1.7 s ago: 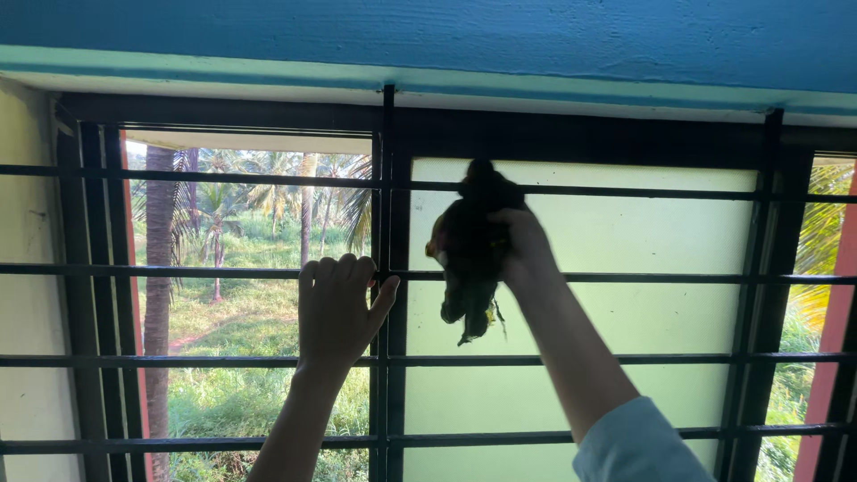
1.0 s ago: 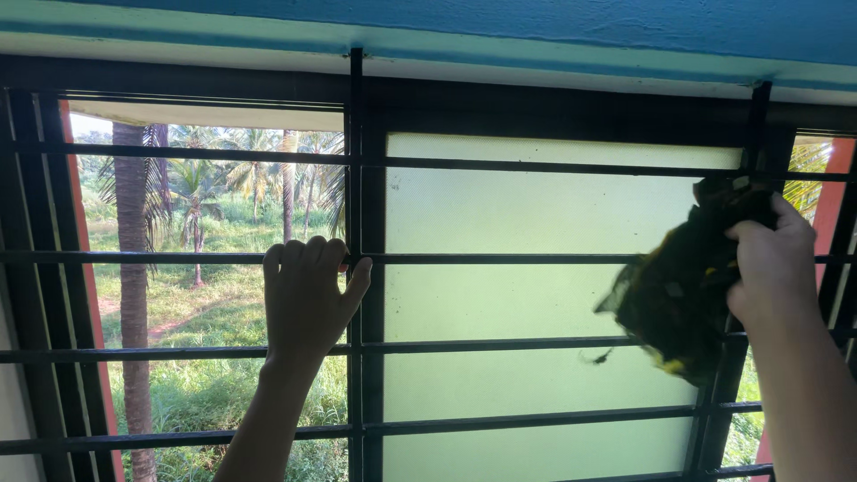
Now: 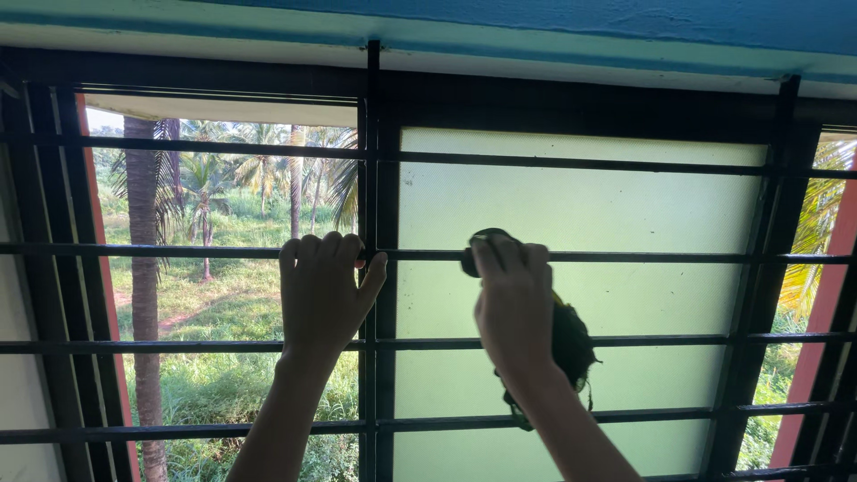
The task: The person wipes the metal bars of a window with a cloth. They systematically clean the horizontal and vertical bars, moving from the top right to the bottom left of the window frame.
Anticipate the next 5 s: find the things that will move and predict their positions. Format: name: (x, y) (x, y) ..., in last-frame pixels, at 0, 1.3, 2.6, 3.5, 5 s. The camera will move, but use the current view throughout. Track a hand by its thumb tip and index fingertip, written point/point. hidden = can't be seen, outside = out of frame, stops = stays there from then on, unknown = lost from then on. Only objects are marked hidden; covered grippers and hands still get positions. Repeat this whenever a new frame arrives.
dark green and yellow cloth: (562, 335) (670, 352) (671, 355) (632, 352) (673, 350)
frosted sliding window pane: (569, 297) (569, 297) (576, 301) (601, 311) (601, 311)
left hand: (382, 256)/(354, 259) (387, 261)/(355, 258) (394, 225)/(393, 213) (352, 229)/(364, 232) (325, 248)/(310, 255)
right hand: (492, 281)/(482, 242) (668, 273)/(669, 245) (678, 272)/(681, 244) (641, 271)/(643, 247) (685, 282)/(685, 256)

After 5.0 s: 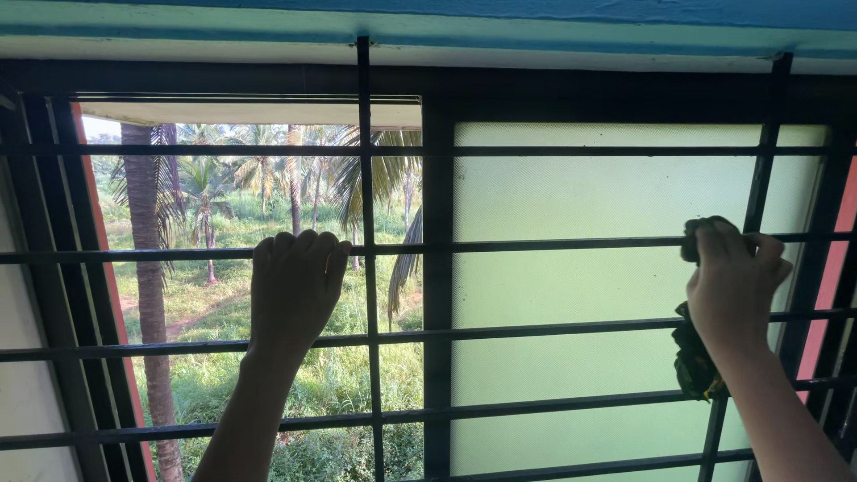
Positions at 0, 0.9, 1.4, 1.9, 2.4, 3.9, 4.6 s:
dark green and yellow cloth: (694, 335) (540, 334) (493, 341) (673, 254) (717, 258) (407, 327) (478, 324)
right hand: (704, 266)/(703, 240) (470, 293)/(462, 259) (421, 295)/(411, 266) (660, 279)/(661, 262) (699, 278)/(712, 257) (414, 280)/(411, 260) (495, 263)/(486, 243)

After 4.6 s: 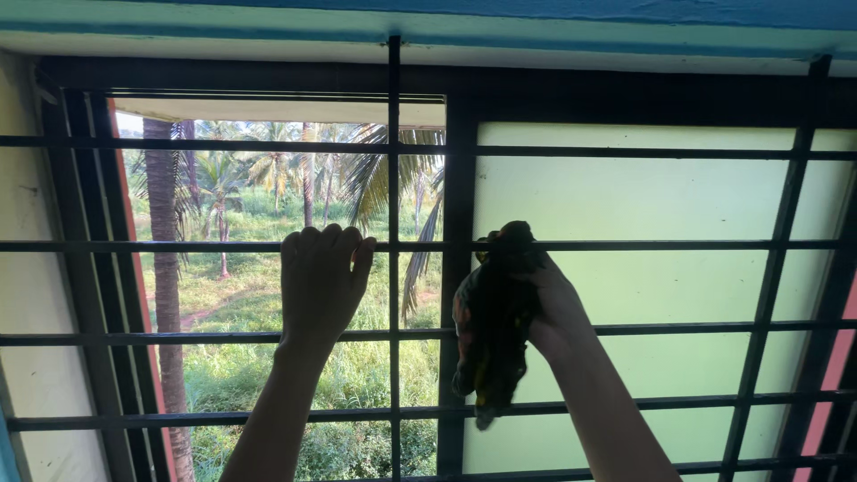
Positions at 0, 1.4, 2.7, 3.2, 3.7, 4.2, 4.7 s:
dark green and yellow cloth: (495, 319) (712, 308) (688, 408) (503, 392) (479, 420) (710, 420) (615, 382)
right hand: (513, 259)/(504, 239) (712, 322)/(735, 304) (667, 343)/(670, 303) (435, 358)/(436, 309) (484, 361)/(484, 318) (720, 347)/(720, 316) (563, 358)/(563, 323)

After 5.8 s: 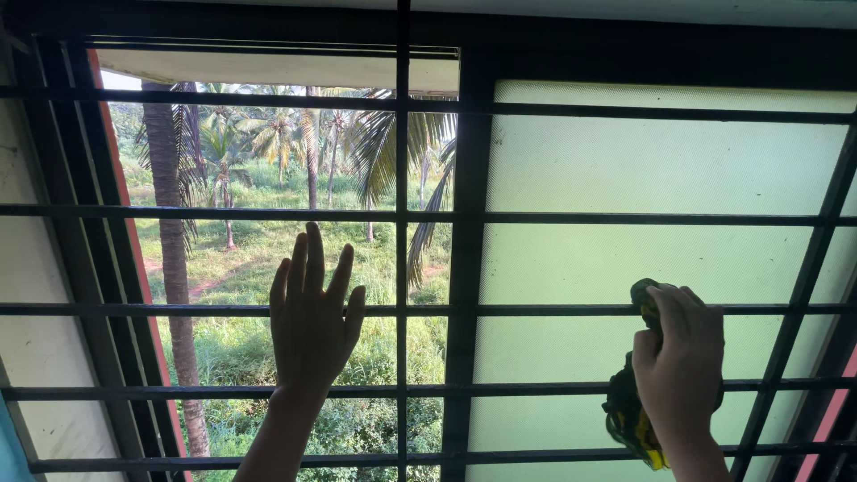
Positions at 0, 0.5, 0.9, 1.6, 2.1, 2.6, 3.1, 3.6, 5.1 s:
dark green and yellow cloth: (632, 395) (566, 373) (471, 418) (704, 388) (622, 377) (494, 378) (591, 382) (689, 387) (666, 388)
left hand: (360, 287)/(345, 248) (350, 284)/(347, 262) (348, 287)/(346, 265) (350, 284)/(349, 265) (350, 285)/(351, 265) (346, 287)/(344, 265) (344, 286)/(343, 266) (343, 286)/(344, 267) (344, 288)/(346, 274)
right hand: (650, 325)/(656, 291) (501, 334)/(506, 293) (453, 340)/(450, 296) (735, 326)/(742, 294) (563, 335)/(570, 298) (429, 338)/(416, 297) (616, 328)/(622, 293) (732, 321)/(737, 298) (706, 343)/(723, 298)

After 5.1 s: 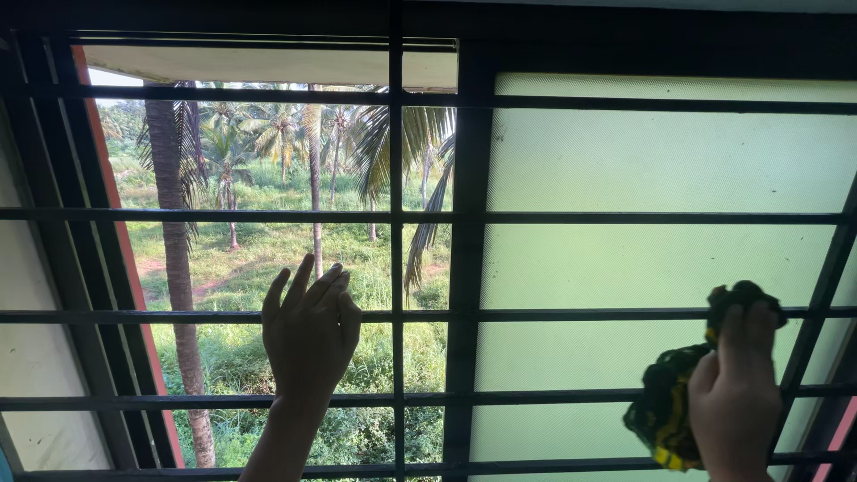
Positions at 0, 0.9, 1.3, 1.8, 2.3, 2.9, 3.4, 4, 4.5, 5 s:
dark green and yellow cloth: (676, 395) (607, 400) (495, 369) (420, 396) (532, 413) (516, 404) (608, 436) (728, 479) (511, 388) (489, 422)
left hand: (342, 292)/(344, 278) (348, 289)/(351, 279) (347, 289)/(349, 282) (344, 291)/(346, 282) (373, 362)/(347, 315) (383, 414)/(370, 384) (378, 415)/(368, 389) (377, 414)/(367, 388) (377, 412)/(366, 386) (371, 409)/(364, 383)
right hand: (718, 348)/(737, 302) (574, 312)/(560, 317) (420, 320)/(408, 298) (425, 431)/(418, 391) (542, 431)/(537, 391) (522, 434)/(516, 387) (623, 440)/(619, 390) (760, 411)/(755, 378) (489, 431)/(485, 377) (507, 439)/(489, 377)

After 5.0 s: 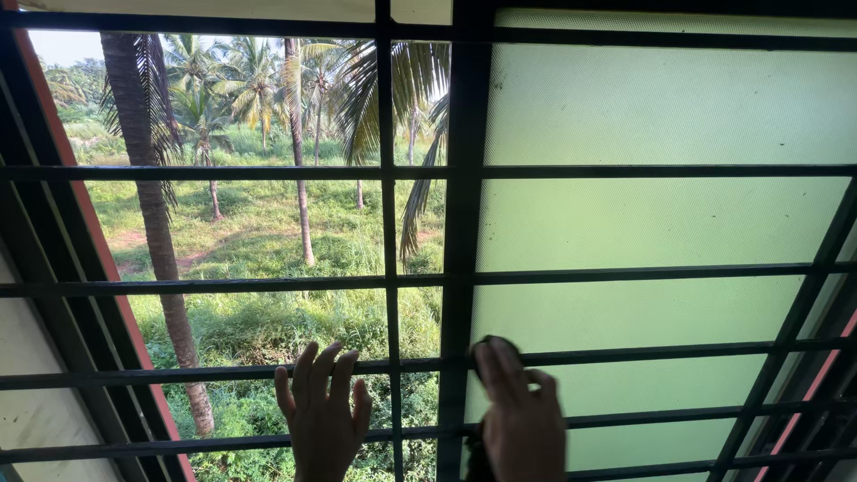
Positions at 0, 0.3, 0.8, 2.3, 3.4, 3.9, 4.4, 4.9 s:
dark green and yellow cloth: (482, 388) (615, 427) (660, 426) (677, 417) (478, 420) (614, 431) (672, 399) (640, 409)
right hand: (501, 405)/(482, 344) (636, 379)/(633, 333) (698, 354)/(691, 329) (732, 357)/(732, 328) (420, 405)/(407, 366) (651, 393)/(669, 346) (709, 370)/(726, 344) (693, 378)/(680, 366)

